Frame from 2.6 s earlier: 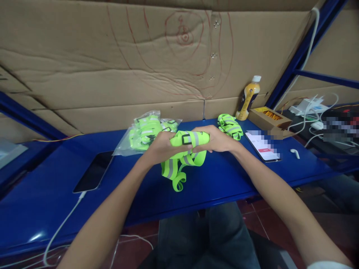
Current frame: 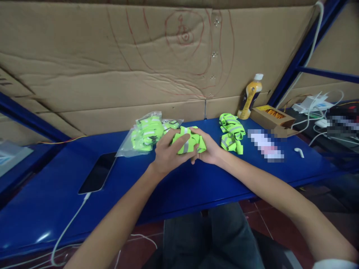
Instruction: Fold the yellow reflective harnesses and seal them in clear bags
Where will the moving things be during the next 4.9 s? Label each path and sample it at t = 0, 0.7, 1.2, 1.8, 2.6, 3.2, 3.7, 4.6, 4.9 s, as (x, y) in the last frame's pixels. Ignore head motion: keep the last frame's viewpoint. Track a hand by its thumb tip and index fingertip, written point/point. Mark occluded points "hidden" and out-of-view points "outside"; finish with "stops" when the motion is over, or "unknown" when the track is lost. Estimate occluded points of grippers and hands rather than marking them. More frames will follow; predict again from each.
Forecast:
yellow reflective harness: (188, 143) (187, 147) (196, 146) (193, 141) (186, 139) (193, 140) (195, 138) (215, 122) (211, 124)
clear zip bag: hidden hidden hidden hidden hidden hidden hidden (126, 146) (135, 145)
left hand: (197, 145)/(188, 137) (189, 129)/(184, 138) (200, 144)/(199, 142) (195, 142)/(194, 130) (185, 130)/(183, 128) (195, 145)/(189, 124) (209, 150)/(195, 114) (157, 122)/(152, 119) (143, 128)/(135, 132)
right hand: (188, 127)/(184, 136) (188, 146)/(184, 142) (195, 129)/(193, 137) (190, 129)/(194, 134) (191, 128)/(185, 121) (185, 136)/(186, 131) (184, 137)/(190, 134) (211, 113)/(215, 115) (207, 117)/(212, 118)

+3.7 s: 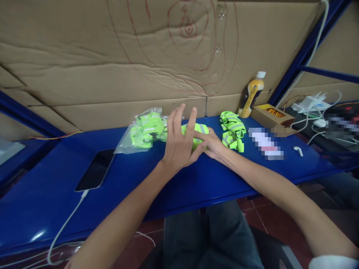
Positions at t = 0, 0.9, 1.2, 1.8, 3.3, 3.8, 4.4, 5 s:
yellow reflective harness: (197, 135) (216, 120) (213, 121) (211, 122) (215, 119) (209, 128) (202, 132) (197, 136)
clear zip bag: hidden (125, 143) (134, 142) (136, 137) (181, 131) (181, 134) (167, 130) (161, 134)
left hand: (212, 147)/(198, 111) (158, 119)/(153, 115) (143, 124)/(134, 129) (142, 130)/(132, 132) (188, 140)/(186, 109) (193, 146)/(198, 116) (194, 151)/(198, 114) (184, 142)/(195, 116)
right hand: (187, 134)/(192, 131) (213, 111)/(217, 112) (209, 114)/(214, 115) (208, 115)/(212, 115) (216, 111)/(213, 111) (201, 126)/(206, 121) (194, 125)/(198, 124) (192, 125)/(194, 126)

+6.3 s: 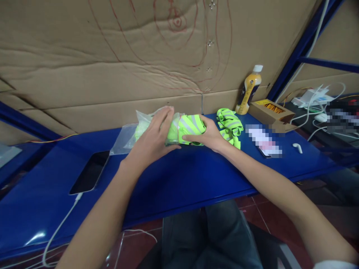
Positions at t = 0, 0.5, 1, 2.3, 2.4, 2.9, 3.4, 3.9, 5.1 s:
yellow reflective harness: (190, 129) (189, 136) (189, 136) (181, 141) (179, 137) (178, 141) (190, 148) (187, 156) (183, 144)
clear zip bag: (157, 127) (174, 136) (176, 133) (174, 140) (173, 138) (177, 139) (188, 148) (185, 153) (182, 142)
left hand: (183, 146)/(181, 111) (189, 158)/(182, 123) (190, 145)/(183, 119) (184, 140)/(182, 113) (185, 140)/(177, 111) (192, 146)/(172, 111) (188, 130)/(190, 132) (184, 131)/(185, 139) (167, 121)/(175, 128)
right hand: (182, 139)/(189, 124) (182, 150)/(185, 132) (184, 147)/(186, 132) (184, 146)/(183, 144) (181, 142)/(179, 137) (175, 148)/(177, 144) (190, 127)/(191, 131) (183, 139)/(198, 146) (195, 121)/(196, 122)

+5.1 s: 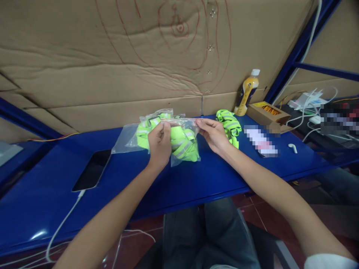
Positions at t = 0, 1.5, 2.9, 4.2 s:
yellow reflective harness: (183, 143) (183, 146) (178, 145) (195, 127)
clear zip bag: (183, 141) (183, 144) (178, 142) (195, 127)
left hand: (169, 121)/(177, 128) (183, 127)/(180, 127) (168, 118)/(173, 125) (128, 132)/(117, 131)
right hand: (196, 121)/(196, 123) (185, 129)/(188, 129) (190, 126)/(192, 126) (196, 127)/(208, 135)

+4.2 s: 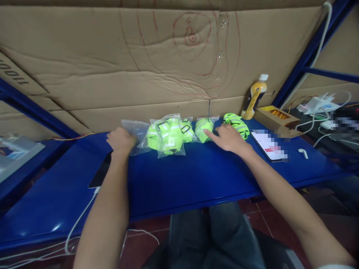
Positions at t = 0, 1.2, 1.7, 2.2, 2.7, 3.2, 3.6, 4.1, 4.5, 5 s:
yellow reflective harness: (237, 126) (208, 116) (200, 130) (210, 126) (217, 122) (221, 84) (229, 68) (211, 85) (206, 113) (206, 101)
clear zip bag: (136, 135) (154, 153) (152, 157) (154, 164) (130, 139) (138, 135) stops
left hand: (140, 132)/(129, 131) (201, 139)/(198, 127) (194, 134)/(194, 131) (195, 139)/(190, 117) (128, 125)/(114, 130) (211, 113)/(205, 94) (209, 109)/(196, 116) (192, 95)/(195, 93) (197, 102)/(198, 102) (180, 98)/(182, 94)
right hand: (205, 130)/(216, 137) (214, 114)/(211, 115) (212, 124)/(212, 129) (216, 116)/(216, 118) (226, 110)/(225, 112) (219, 85)/(214, 85) (236, 45)/(232, 55) (213, 58)/(219, 62) (195, 99)/(201, 100) (207, 74)/(212, 76)

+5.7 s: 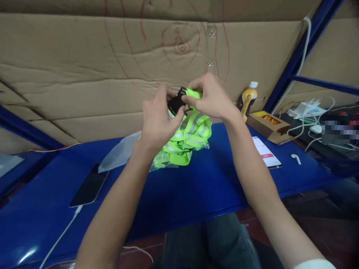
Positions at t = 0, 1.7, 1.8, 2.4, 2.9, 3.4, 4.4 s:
yellow reflective harness: (188, 127) (168, 128) (170, 128) (193, 126) (192, 127) (190, 128) (175, 120)
left hand: (185, 107)/(180, 96) (51, 66)/(64, 79) (95, 69)/(92, 80) (182, 118)/(181, 114) (181, 117)/(180, 109) (183, 113)/(180, 94) unknown
right hand: (183, 100)/(192, 103) (258, 58)/(238, 69) (232, 67)/(221, 73) (185, 101)/(180, 98) (181, 105)/(172, 100) (184, 112)/(179, 111) (182, 97)/(177, 97)

